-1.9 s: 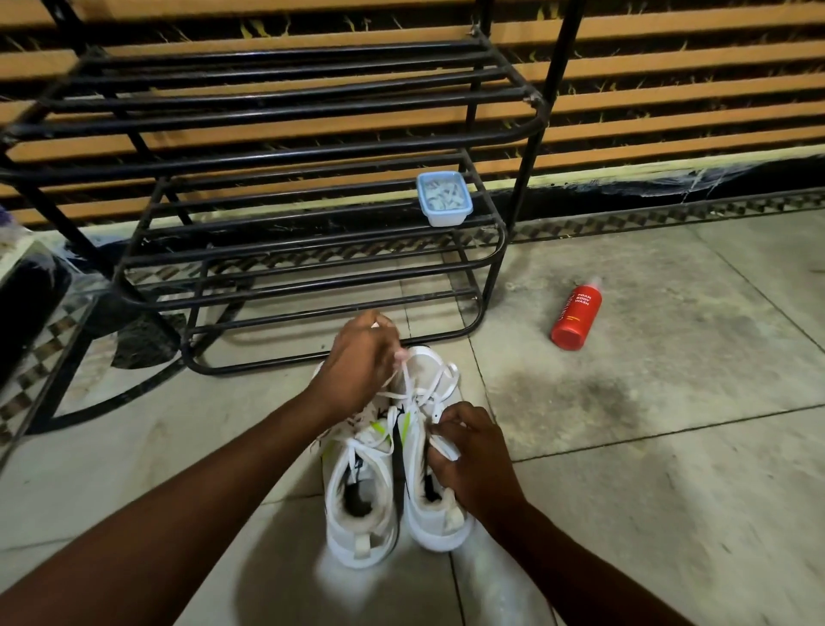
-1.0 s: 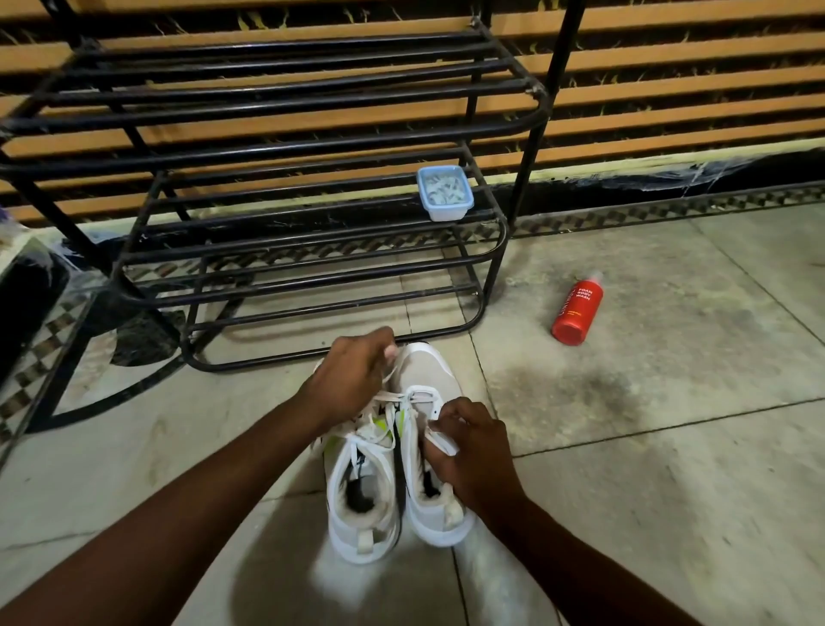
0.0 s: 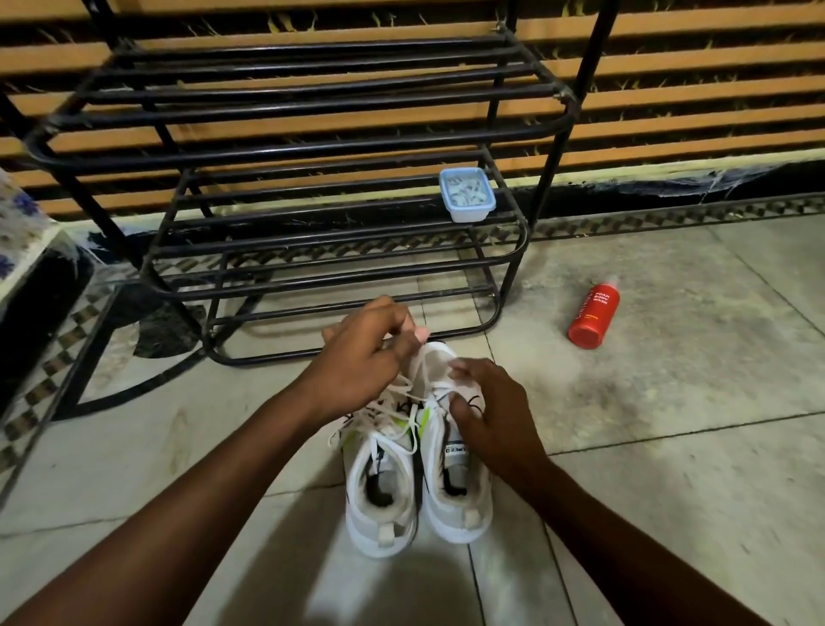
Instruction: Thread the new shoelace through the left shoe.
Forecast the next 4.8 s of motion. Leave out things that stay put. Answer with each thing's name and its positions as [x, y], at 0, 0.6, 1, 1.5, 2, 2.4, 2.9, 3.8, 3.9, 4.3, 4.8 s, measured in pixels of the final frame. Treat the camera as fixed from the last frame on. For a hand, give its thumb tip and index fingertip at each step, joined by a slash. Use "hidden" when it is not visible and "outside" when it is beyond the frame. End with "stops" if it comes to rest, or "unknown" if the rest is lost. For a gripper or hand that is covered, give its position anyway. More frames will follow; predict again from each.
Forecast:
white shoelace: [420, 361] [414, 332] [417, 353] [423, 384] [446, 370] [447, 376] [452, 376] [463, 389] [462, 390] [461, 386] [469, 389]
left hand: [426, 327]/[414, 350] [282, 361]/[287, 369] [278, 387]/[281, 393] [422, 398]/[414, 389] [451, 399]/[432, 393] [450, 399]/[454, 403] [451, 390]/[448, 409] [447, 403]/[458, 408] [445, 403]/[457, 410] [447, 399]/[451, 411] [459, 415]/[464, 416]
right hand: [453, 393]/[451, 368] [466, 320]/[463, 324] [475, 327]/[469, 327] [478, 404]/[480, 388] [460, 430]/[463, 410] [484, 415]/[479, 395] [481, 418]/[477, 395] [478, 422]/[475, 395] [477, 425]/[473, 397] [473, 429]/[472, 395] [470, 427]/[466, 395]

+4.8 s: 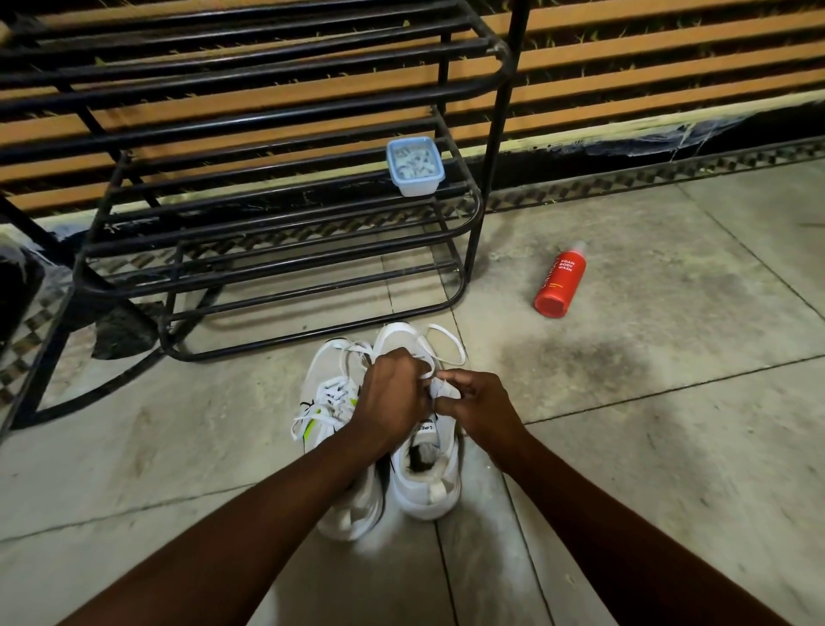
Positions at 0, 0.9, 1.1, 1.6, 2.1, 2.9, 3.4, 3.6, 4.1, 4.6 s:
white shoelace: [428, 368] [422, 356] [423, 357] [417, 358] [417, 359] [418, 361] [417, 368] [415, 369] [438, 362] [446, 356]
left hand: [419, 394]/[425, 395] [408, 375]/[418, 377] [410, 368]/[413, 369] [405, 376]/[412, 382] [409, 373]/[408, 376] [414, 372]/[408, 376] [404, 379]/[414, 382] [401, 379]/[412, 376] [407, 382]/[397, 354] [411, 377]/[399, 364]
right hand: [431, 406]/[427, 374] [440, 384]/[432, 377] [441, 383]/[433, 377] [438, 383]/[431, 378] [432, 385]/[428, 379] [428, 391]/[429, 382] [429, 390]/[429, 379] [430, 383]/[426, 379] [470, 355]/[468, 352] [473, 349]/[469, 356]

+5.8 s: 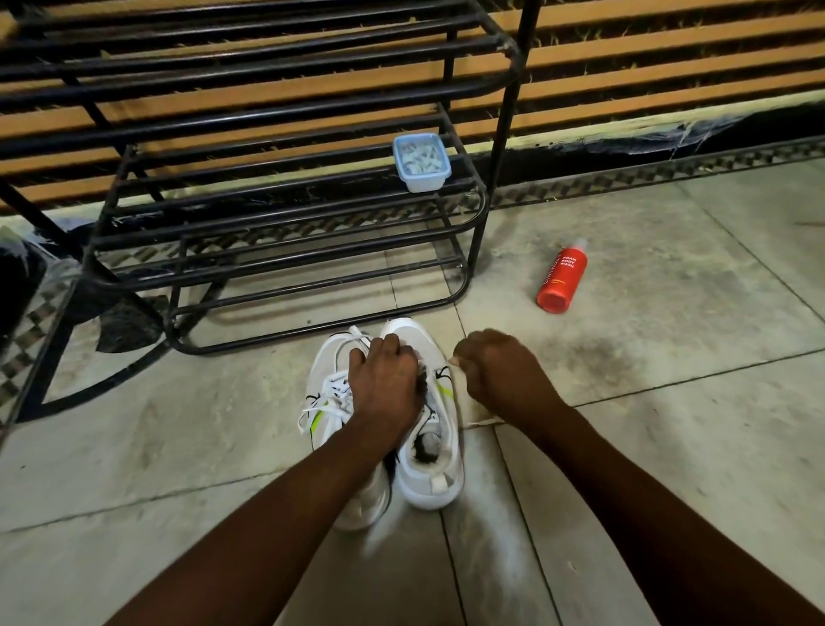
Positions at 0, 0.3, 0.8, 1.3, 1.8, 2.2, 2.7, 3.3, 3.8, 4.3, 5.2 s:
white shoelace: [452, 361] [447, 356] [470, 334] [419, 316] [424, 334] [455, 355] [432, 357] [421, 359] [413, 363] [408, 368] [417, 380]
left hand: [418, 376]/[406, 357] [416, 383]/[408, 363] [437, 370]/[435, 338] [393, 314]/[397, 306] [387, 314]/[389, 310] [413, 381]/[409, 362] [404, 401]/[395, 394] [384, 402]/[391, 397] [396, 402]/[394, 390] [383, 384]/[397, 387] [387, 392]/[395, 391]
right hand: [455, 357]/[466, 370] [457, 348]/[466, 363] [460, 330]/[456, 319] [504, 368]/[495, 373] [518, 401]/[515, 406] [462, 378]/[464, 381] [418, 372]/[432, 368] [406, 378]/[428, 375] [408, 379]/[414, 367] [413, 377]/[412, 379] [417, 417]/[419, 391]

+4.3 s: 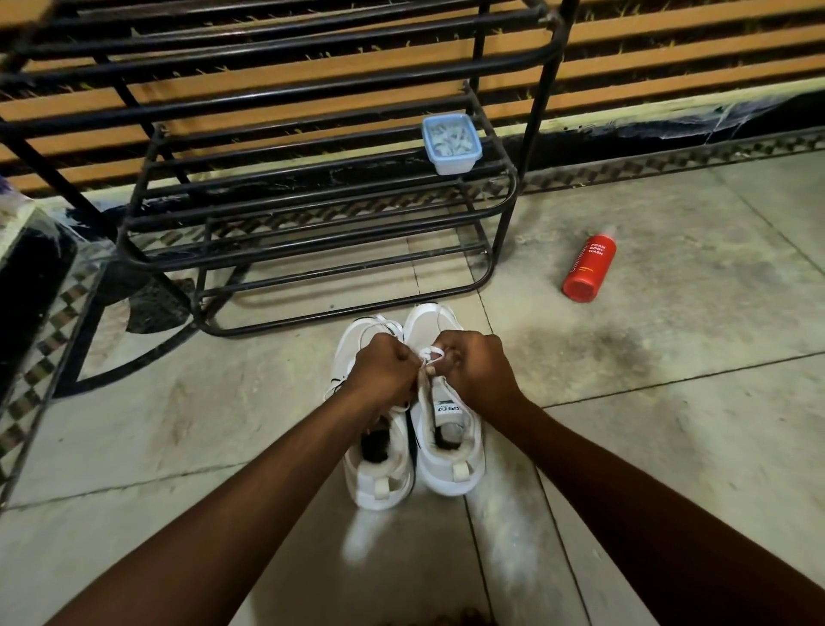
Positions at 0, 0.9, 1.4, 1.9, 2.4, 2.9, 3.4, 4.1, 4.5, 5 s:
white shoelace: [433, 354] [442, 366] [426, 361] [434, 355] [406, 345] [410, 334] [427, 354] [426, 358] [421, 347] [401, 291]
left hand: [409, 368]/[422, 372] [412, 377]/[419, 376] [400, 345]/[408, 343] [424, 352]/[422, 347] [390, 301]/[391, 318] [395, 309]/[396, 320] [409, 361]/[419, 353] [403, 362]/[419, 339] [414, 325]/[418, 322] [369, 292]/[375, 290]
right hand: [438, 362]/[437, 365] [442, 402]/[445, 376] [453, 404]/[460, 372] [441, 404]/[455, 373] [440, 398]/[460, 375] [441, 396]/[460, 371] [439, 397]/[456, 373] [449, 389]/[454, 369] [450, 383]/[460, 358] [426, 294]/[419, 293]

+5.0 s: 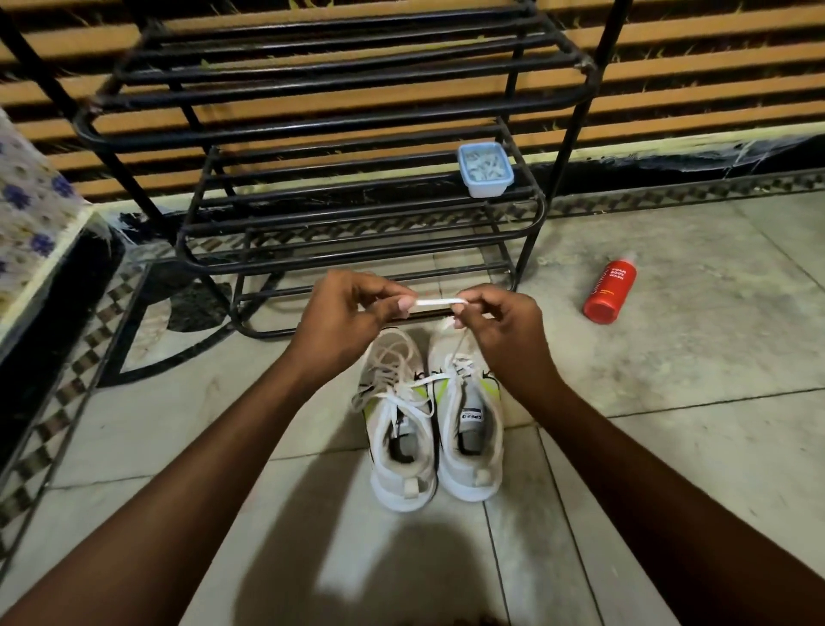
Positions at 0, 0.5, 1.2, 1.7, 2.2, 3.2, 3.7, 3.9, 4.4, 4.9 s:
white shoelace: [438, 302] [418, 324] [449, 372] [471, 366] stops
left hand: [409, 301]/[414, 300] [307, 360]/[309, 366] [422, 363]/[419, 363] [455, 362]/[454, 357] [476, 367]/[473, 367] [472, 375]/[475, 374] [466, 376]/[471, 381] [462, 376]/[476, 383] stops
right hand: [460, 306]/[455, 305] [495, 300]/[492, 301] [474, 381]/[481, 363] [488, 385]/[491, 375] [495, 390]/[497, 377] [486, 388]/[494, 375] [488, 387]/[496, 374] [488, 386]/[496, 375] [487, 388]/[496, 375] [496, 376]/[498, 375]

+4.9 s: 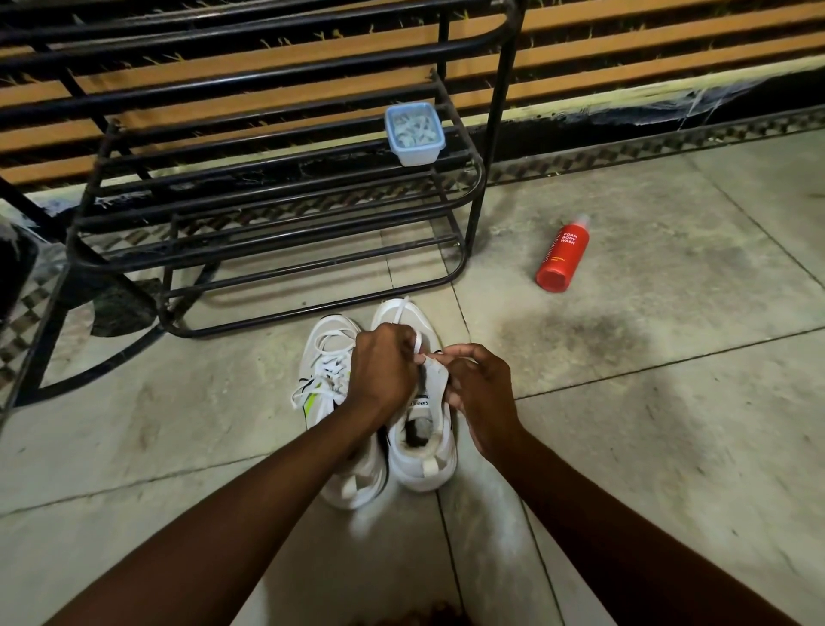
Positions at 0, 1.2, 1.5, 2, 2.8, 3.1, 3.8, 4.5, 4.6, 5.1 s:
white shoelace: [419, 345] [446, 344] [440, 354] [431, 359] [445, 360] [480, 349] [450, 350] [436, 303] [435, 298] [419, 316]
left hand: [404, 360]/[422, 362] [406, 362]/[397, 323] [392, 359]/[396, 350] [402, 362]/[400, 345] [399, 371]/[406, 331] [401, 375]/[407, 340] [400, 365]/[404, 351] [434, 312]/[435, 312] [406, 298]/[415, 298] [376, 289]/[380, 286]
right hand: [441, 358]/[443, 357] [483, 339]/[495, 312] [455, 351]/[472, 328] [438, 358]/[440, 360] [477, 364]/[467, 365] [480, 320]/[482, 324] [463, 334]/[467, 342] [469, 299]/[466, 303] [476, 319]/[470, 321] [511, 389]/[507, 392]

